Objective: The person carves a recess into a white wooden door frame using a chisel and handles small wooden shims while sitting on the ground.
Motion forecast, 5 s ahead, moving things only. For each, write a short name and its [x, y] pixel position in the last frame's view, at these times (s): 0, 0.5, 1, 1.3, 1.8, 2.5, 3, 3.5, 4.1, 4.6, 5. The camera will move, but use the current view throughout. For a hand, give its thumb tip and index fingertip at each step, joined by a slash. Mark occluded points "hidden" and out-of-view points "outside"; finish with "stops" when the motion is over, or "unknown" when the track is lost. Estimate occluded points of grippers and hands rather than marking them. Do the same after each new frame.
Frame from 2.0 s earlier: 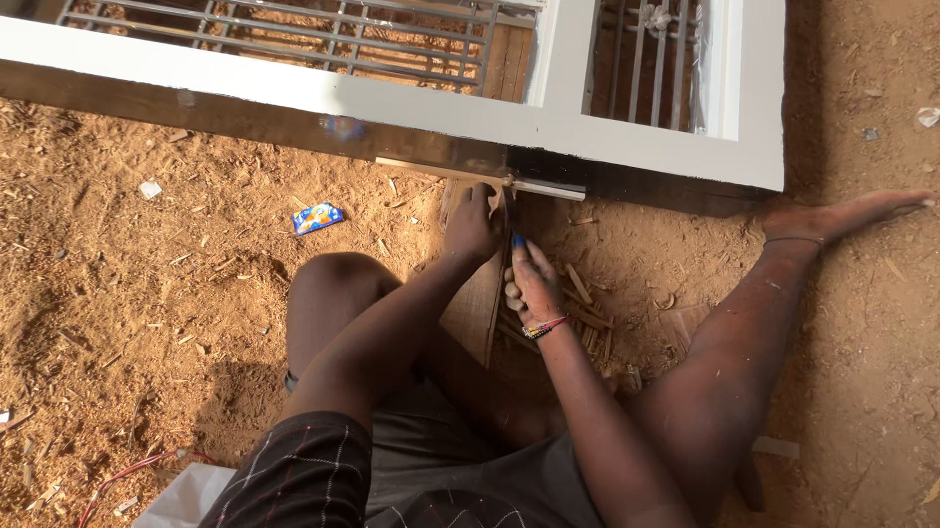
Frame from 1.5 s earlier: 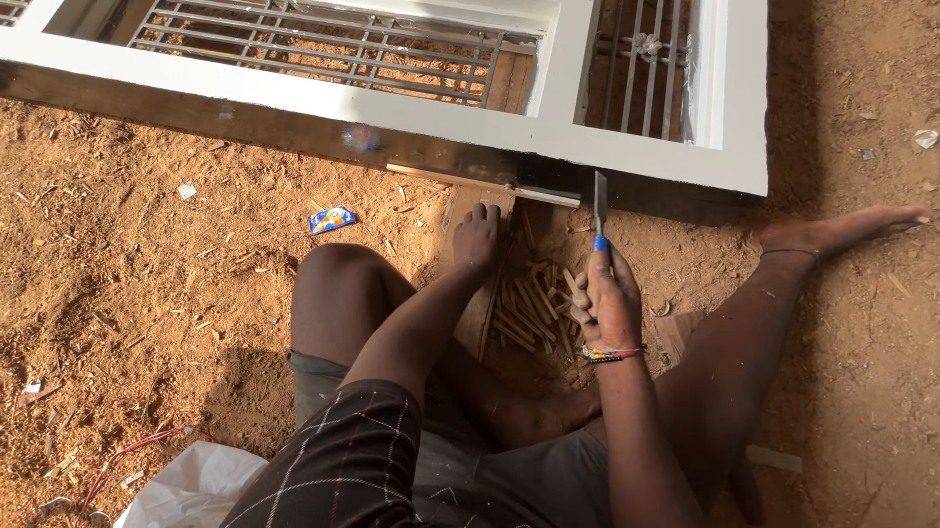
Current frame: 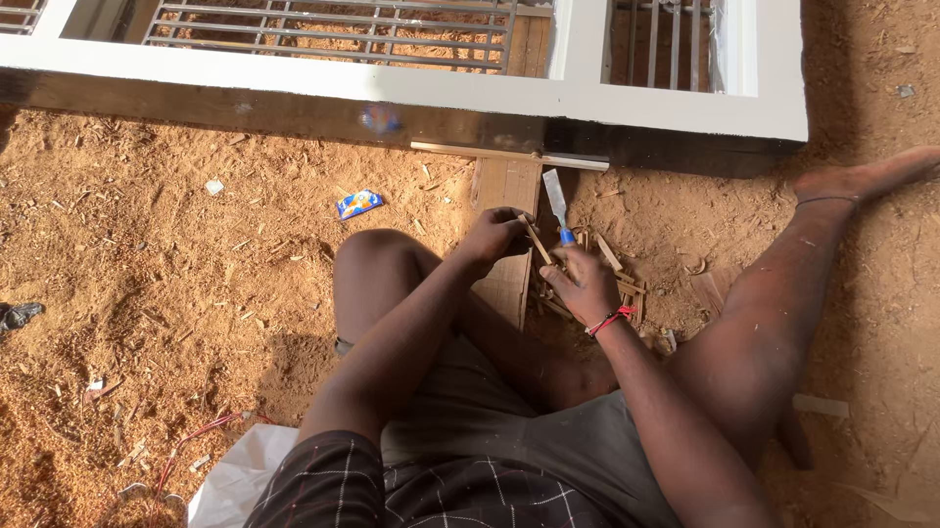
chisel with blue collar and wooden handle: [566, 236] [564, 232] [588, 216] [594, 207] [535, 230] [533, 262] [562, 242] [543, 241] [545, 241] [539, 248] [546, 255]
small wooden shim: [536, 242] [516, 210] [514, 165] [563, 210] [481, 182] [491, 181] [497, 196] [512, 186] stops
left hand: [525, 220]/[530, 221] [504, 195]/[503, 199] [513, 177]/[502, 177] [555, 218]/[552, 210] [479, 183]/[488, 179] [500, 206]/[502, 209] [502, 216]/[501, 215] [508, 206]/[506, 214] [511, 210]/[509, 216] [510, 211]/[505, 222] [508, 211]/[509, 214]
right hand: [544, 270]/[556, 252] [545, 262]/[556, 267] [569, 242]/[575, 248] [576, 239]/[579, 242] [535, 261]/[535, 235] [529, 292]/[530, 294] [551, 269]/[554, 270] [539, 273]/[552, 241] [549, 268]/[548, 244] [542, 276]/[546, 250] [542, 277]/[548, 256]

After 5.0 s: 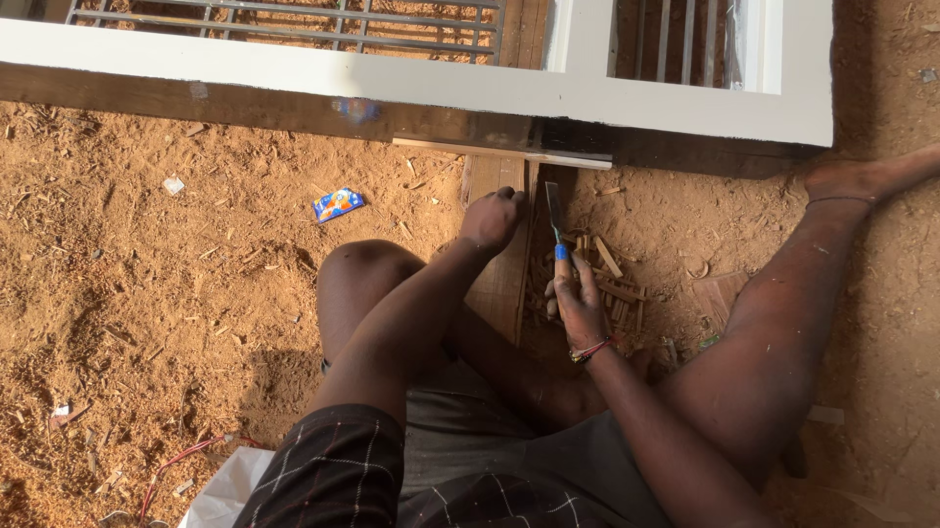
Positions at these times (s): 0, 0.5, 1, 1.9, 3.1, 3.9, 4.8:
chisel with blue collar and wooden handle: [561, 252] [543, 279] [540, 276] [547, 280] [546, 270] [538, 219] [637, 242]
small wooden shim: [526, 180] [530, 186] [530, 186] [530, 186] [530, 186] hidden [573, 233]
left hand: [519, 202]/[518, 203] [587, 290]/[576, 286] [581, 285]/[574, 279] [585, 285]/[579, 278] [583, 278]/[583, 271] [576, 183]/[565, 190] [547, 223]/[547, 219]
right hand: [558, 278]/[563, 253] [542, 324]/[538, 310] [538, 324]/[534, 300] [545, 326]/[543, 304] [545, 315]/[545, 290] [532, 248]/[542, 222] [638, 254]/[636, 234]

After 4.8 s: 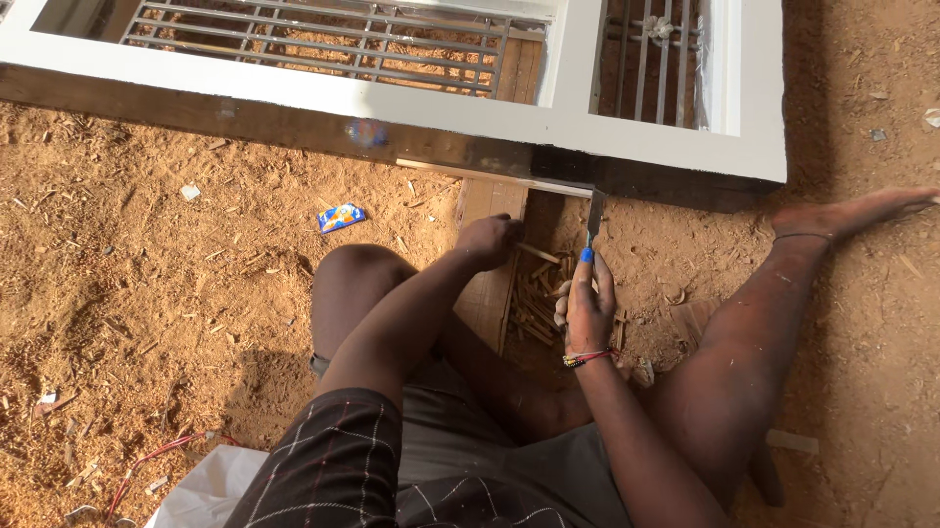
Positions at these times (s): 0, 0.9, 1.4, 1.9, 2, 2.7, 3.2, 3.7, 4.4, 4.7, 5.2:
chisel with blue collar and wooden handle: [586, 255] [582, 259] [558, 255] [555, 261] [557, 260] [559, 257] [545, 257] [521, 265] [479, 289] [515, 265] [521, 264]
small wooden shim: [536, 252] hidden hidden hidden hidden hidden [417, 194] [427, 192] [458, 221] [477, 221] [485, 203]
left hand: [514, 242]/[514, 239] [394, 200]/[394, 194] [398, 191]/[399, 187] [393, 201]/[392, 200] [406, 204]/[394, 200] [402, 198]/[392, 193] [398, 190]/[394, 191] [418, 193]/[423, 191] [444, 212]/[455, 213] [450, 204]/[457, 209] [491, 203]/[480, 200]
right hand: [585, 264]/[586, 250] [577, 271]/[587, 254] [553, 270]/[563, 253] [551, 271]/[557, 259] [553, 268]/[557, 258] [554, 266]/[557, 255] [538, 274]/[547, 254] [515, 286]/[526, 259] [482, 322]/[484, 285] [510, 293]/[518, 263] [516, 290]/[525, 265]

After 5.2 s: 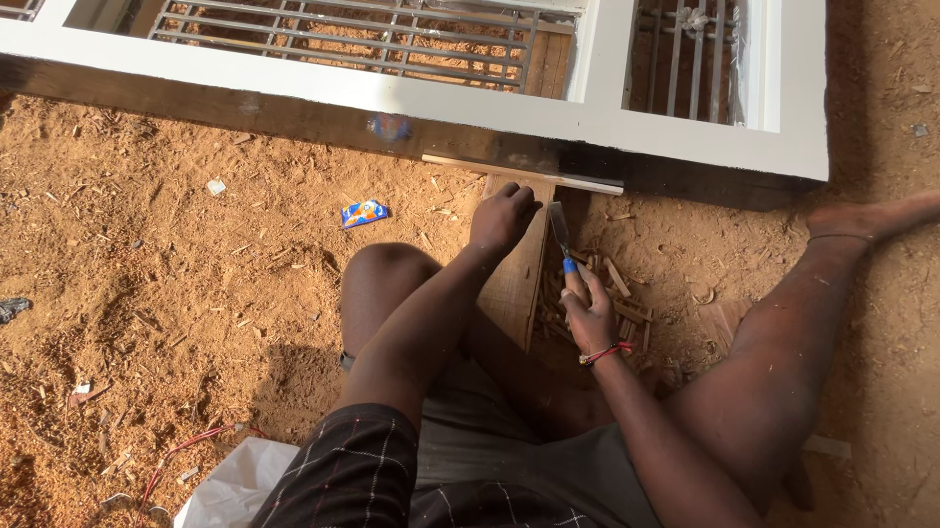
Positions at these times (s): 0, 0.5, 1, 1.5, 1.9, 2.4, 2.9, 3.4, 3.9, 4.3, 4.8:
chisel with blue collar and wooden handle: [568, 265] [564, 268] [560, 271] [563, 284] [563, 287] [556, 290] [555, 282] [552, 238] [560, 263] [556, 278] [549, 238]
left hand: [538, 205]/[527, 202] [526, 231]/[532, 225] [524, 228]/[529, 223] [596, 300]/[598, 293] [595, 305]/[592, 299] [590, 303]/[589, 299] [592, 293]/[586, 293] [591, 240]/[582, 244] [593, 273]/[592, 267] [584, 283]/[598, 274] [580, 247]/[579, 243]
right hand: [565, 292]/[573, 267] [560, 295]/[569, 269] [556, 294]/[564, 270] [562, 324]/[566, 310] [561, 325]/[562, 316] [551, 330]/[551, 320] [552, 318]/[551, 301] [547, 272]/[548, 261] [555, 304]/[555, 286] [553, 311]/[552, 297] [538, 273]/[543, 252]

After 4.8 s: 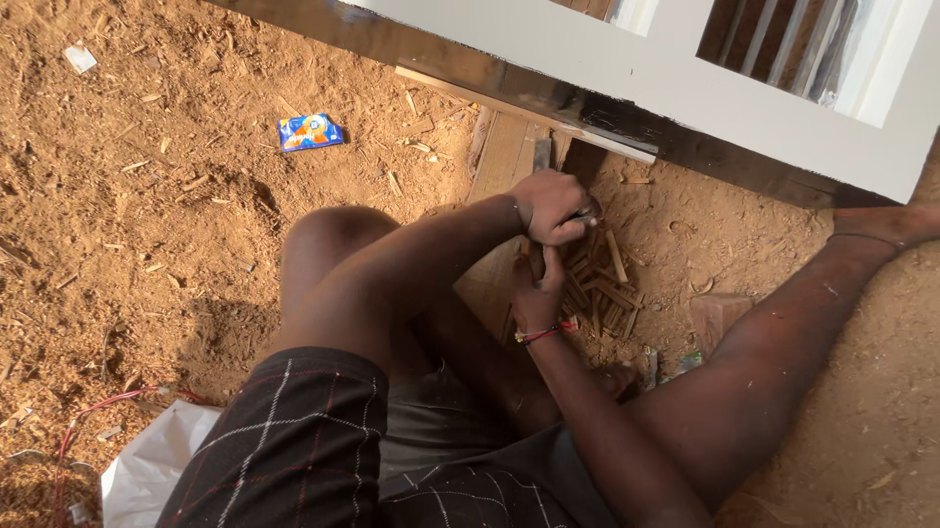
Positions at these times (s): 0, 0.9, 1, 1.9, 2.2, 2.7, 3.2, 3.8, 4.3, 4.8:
chisel with blue collar and wooden handle: [539, 208] [578, 265] [578, 267] [581, 255] [571, 253] [564, 252] [557, 277] [538, 266] [543, 209] [576, 235]
small wooden shim: [527, 153] [550, 161] [547, 164] [484, 140] [537, 163] [542, 155] stops
left hand: [574, 227]/[572, 217] [538, 191]/[542, 185] [539, 188]/[538, 185] [492, 177]/[493, 163] [529, 184]/[527, 179] [528, 189]/[529, 182] [571, 256]/[575, 235] [570, 286]/[567, 275] [575, 231]/[568, 217] [537, 144]/[545, 136]
right hand: [521, 253]/[530, 226] [573, 290]/[581, 257] [573, 293]/[584, 260] [572, 280]/[584, 250] [563, 276]/[572, 249] [556, 277]/[565, 248] [539, 311]/[563, 272] [522, 309]/[522, 301] [527, 250]/[529, 236] [565, 269]/[583, 231]

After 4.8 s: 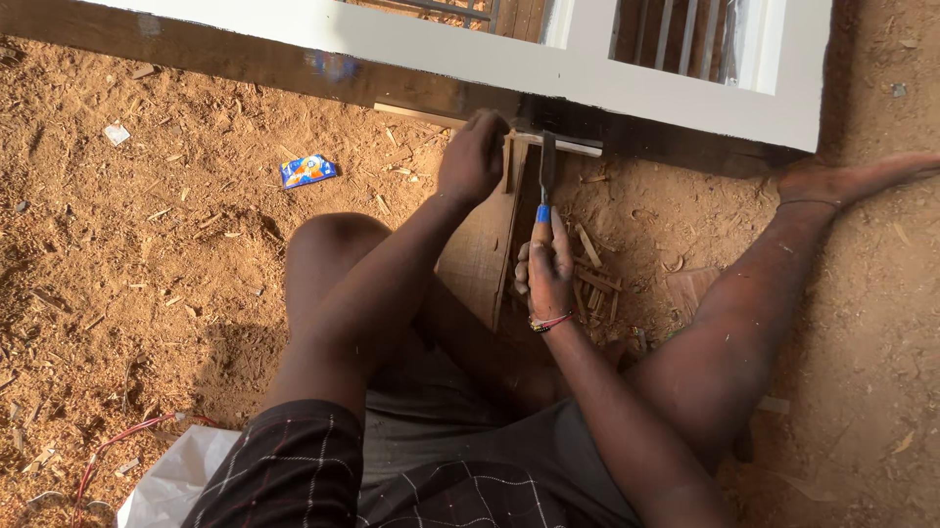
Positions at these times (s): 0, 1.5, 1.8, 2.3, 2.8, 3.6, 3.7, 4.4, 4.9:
chisel with blue collar and wooden handle: [543, 214] [538, 242] [538, 243] [533, 249] [516, 262] [524, 209] [522, 207] [543, 249] [536, 259]
small wooden shim: [508, 166] [517, 163] [521, 163] [520, 167] [528, 159] [528, 159] [528, 159] [515, 168] [529, 167]
left hand: [499, 138]/[504, 131] [505, 181]/[500, 188] [503, 187]/[507, 181] [506, 194]/[507, 188] [554, 275]/[548, 271] [554, 224]/[548, 216] [551, 221]/[546, 212] [491, 189]/[499, 170] [529, 215]/[548, 172]
right hand: [537, 243]/[549, 211] [532, 270]/[547, 237] [531, 275]/[548, 240] [524, 281]/[542, 245] [511, 302]/[514, 302] [510, 246]/[513, 231] [511, 246]/[514, 228] [530, 279]/[548, 241] [524, 293]/[542, 255]

